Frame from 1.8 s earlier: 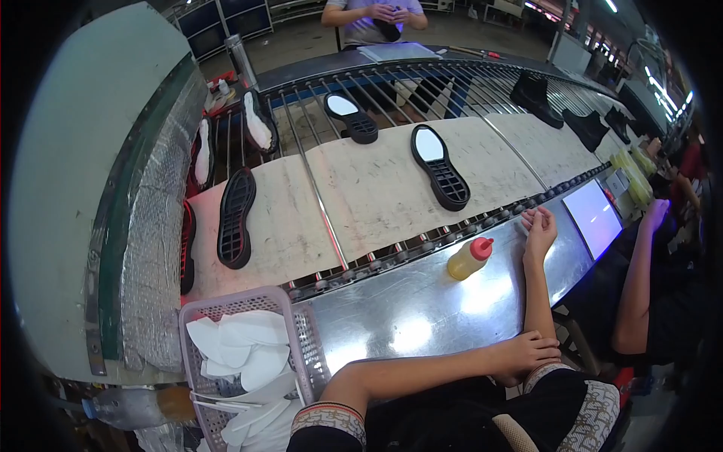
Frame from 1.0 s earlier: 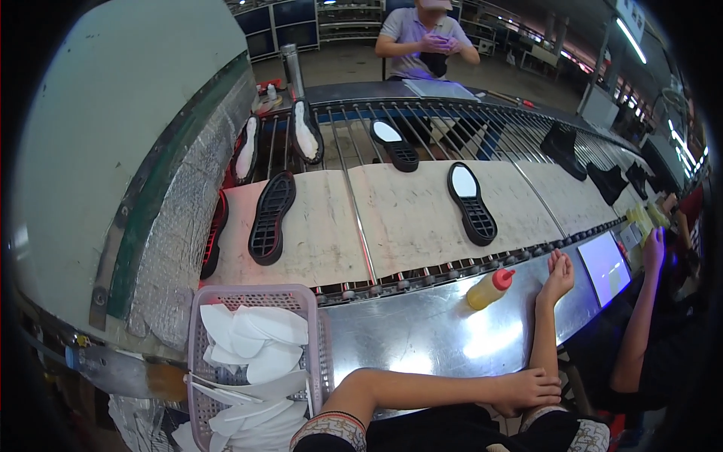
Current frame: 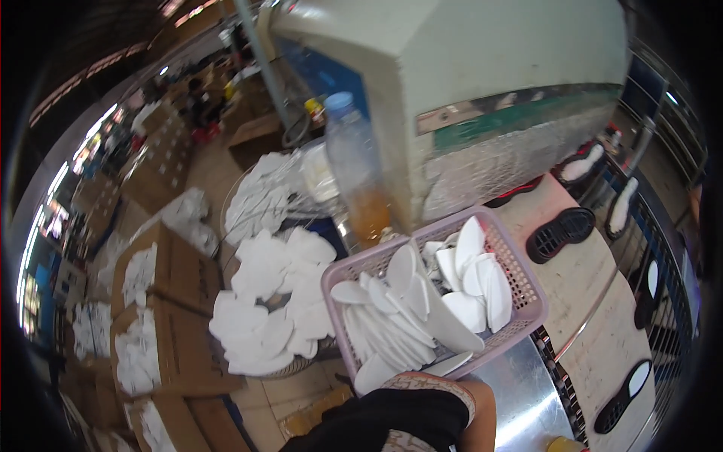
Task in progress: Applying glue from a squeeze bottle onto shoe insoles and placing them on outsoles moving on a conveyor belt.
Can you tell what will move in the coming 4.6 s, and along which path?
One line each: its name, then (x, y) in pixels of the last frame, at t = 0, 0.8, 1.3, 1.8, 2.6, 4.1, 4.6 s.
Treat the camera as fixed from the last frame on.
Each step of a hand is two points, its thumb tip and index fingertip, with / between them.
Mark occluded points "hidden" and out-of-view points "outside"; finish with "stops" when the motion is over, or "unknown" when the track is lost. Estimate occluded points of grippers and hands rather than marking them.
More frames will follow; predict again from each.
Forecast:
right hand: outside outside outside outside (591, 450)/(592, 445) (573, 426)/(574, 421) outside

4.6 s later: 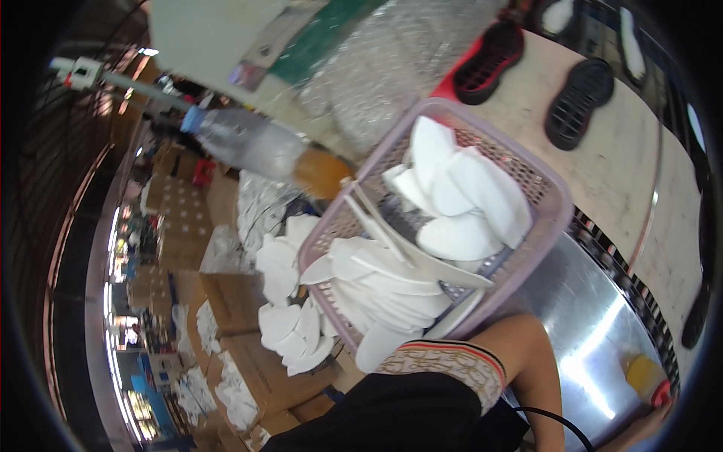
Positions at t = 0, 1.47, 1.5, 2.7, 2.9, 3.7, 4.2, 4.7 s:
left hand: (541, 427)/(567, 436) outside outside outside outside outside stops

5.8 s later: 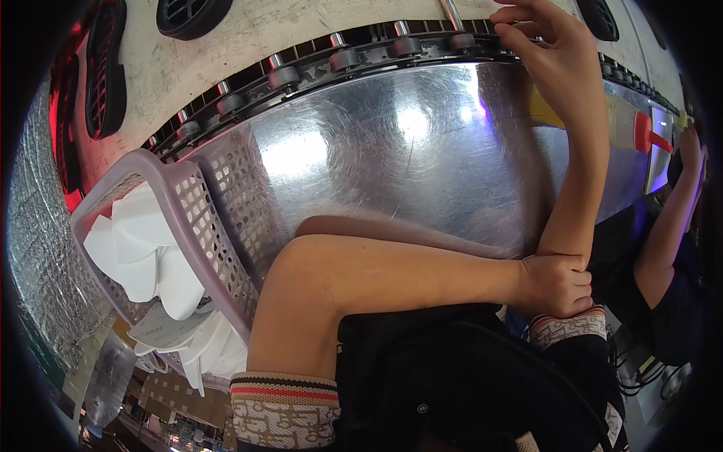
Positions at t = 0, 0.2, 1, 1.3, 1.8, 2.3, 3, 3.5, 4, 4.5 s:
black rubber outsole: (193, 14) (193, 14) (193, 14) (193, 14) outside (391, 49) (459, 161) stops
white foam insole pad: hidden hidden hidden hidden hidden hidden hidden hidden (268, 369) (456, 321)
right hand: (511, 21)/(505, 5) (516, 23)/(514, 13) (524, 34)/(527, 30) (499, 13)/(499, 13) outside/(449, 13) outside/(461, 0) outside outside outside outside

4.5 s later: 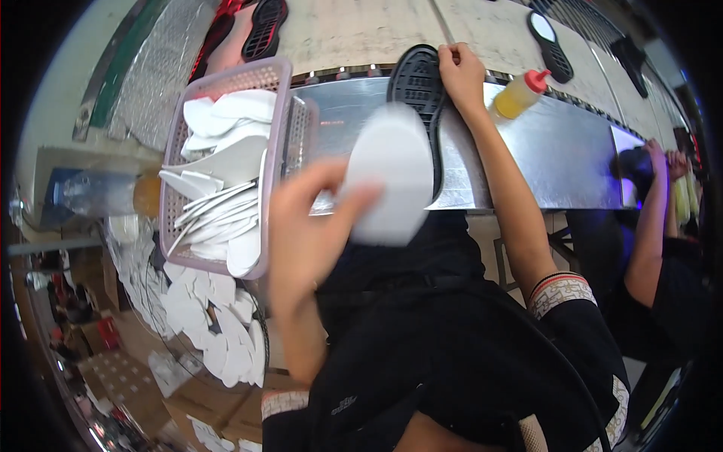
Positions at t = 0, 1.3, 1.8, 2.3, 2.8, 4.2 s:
glue squeeze bottle with red cap: (520, 95) (456, 6) (417, 27) outside (492, 49) (485, 60)
white foam insole pad: (390, 175) (378, 62) (387, 62) (417, 82) (398, 73) (403, 93)
left hand: (348, 203)/(337, 191) (356, 35)/(405, 42) (357, 44)/(402, 29) (373, 46)/(431, 39) (406, 55)/(378, 44) (396, 116)/(407, 82)
right hand: (435, 44)/(436, 50) outside (398, 25)/outside outside (505, 37)/(480, 41) (499, 51)/(480, 49)

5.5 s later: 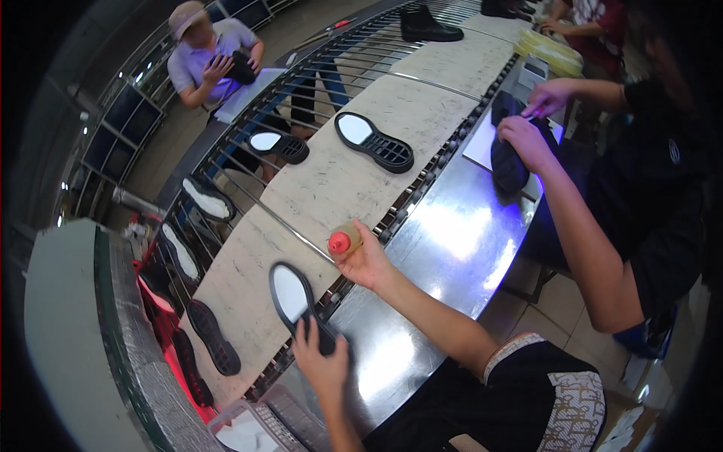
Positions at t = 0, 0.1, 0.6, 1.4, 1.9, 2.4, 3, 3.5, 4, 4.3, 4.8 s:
glue squeeze bottle with red cap: (345, 241) (353, 229) (368, 219) (360, 230) (347, 228) (363, 216) (369, 210) (367, 209) (374, 173) (355, 172) (362, 173)
black rubber outsole: (303, 311) (297, 280) (295, 242) (301, 247) stops
black rubber outsole: (212, 337) (212, 337) (212, 337) (212, 337) (212, 337) (212, 337) (219, 326) (222, 330) (328, 387) (335, 385) (335, 385)
white foam insole pad: (289, 293) (284, 259) (278, 222) (287, 224) stops
black ankle boot upper with white bottom: (208, 199) (208, 199) (208, 199) (217, 194) (328, 180) (342, 171) (342, 171) (342, 171) hidden hidden hidden
left hand: (343, 340)/(316, 318) (334, 302)/(310, 279) (310, 244)/(294, 236) (229, 185)/(193, 185) (294, 191)/(329, 177) (298, 189)/(288, 164) (218, 296)/(208, 296) (246, 323)/(224, 303) (377, 396)/(341, 388) outside outside
right hand: (361, 218)/(341, 230) (372, 208)/(350, 217) (386, 206)/(364, 209) (378, 213)/(356, 217) (368, 212)/(343, 215) (387, 206)/(359, 207) (390, 198)/(358, 201) (386, 195)/(356, 201) (388, 153)/(354, 170) (370, 155)/(342, 171) (366, 155)/(353, 175)

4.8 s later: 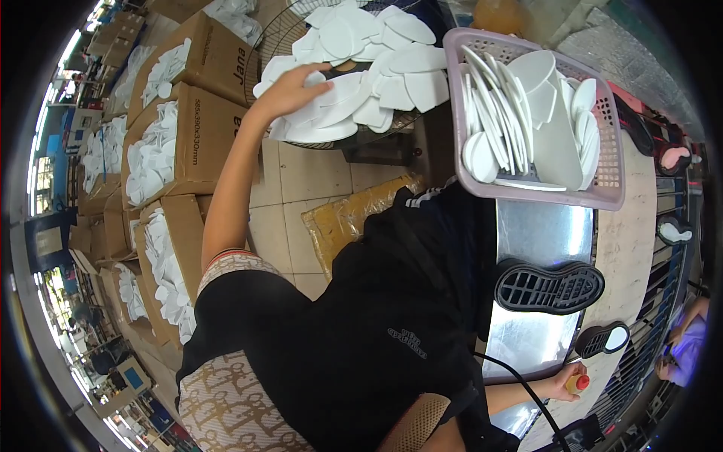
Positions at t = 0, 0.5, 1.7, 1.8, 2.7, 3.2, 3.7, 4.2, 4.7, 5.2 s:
glue squeeze bottle with red cap: (577, 383) (577, 379) (573, 387) (576, 382) (598, 338) (605, 342) (596, 350) (592, 360) (590, 355) (585, 359)
white foam insole pad: hidden (390, 92) (580, 299) (578, 297) (578, 292) (567, 315) (582, 292) (578, 295) (576, 292) (572, 294)
left hand: (330, 86)/(329, 68) (398, 104)/(382, 74) (580, 286)/(581, 276) (578, 289)/(576, 277) (573, 290)/(569, 279) (561, 304)/(566, 295) (563, 301)/(564, 295) (553, 298)/(572, 288) (562, 294)/(576, 280) (558, 299)/(585, 290)
right hand: (579, 397)/(583, 379) (580, 396)/(584, 374) (573, 406)/(584, 382) (576, 401)/(586, 379) (592, 333)/(610, 332) (610, 358)/(610, 351) (598, 371)/(595, 348) (594, 380)/(592, 356) (591, 371)/(593, 344) (588, 374)/(589, 346)

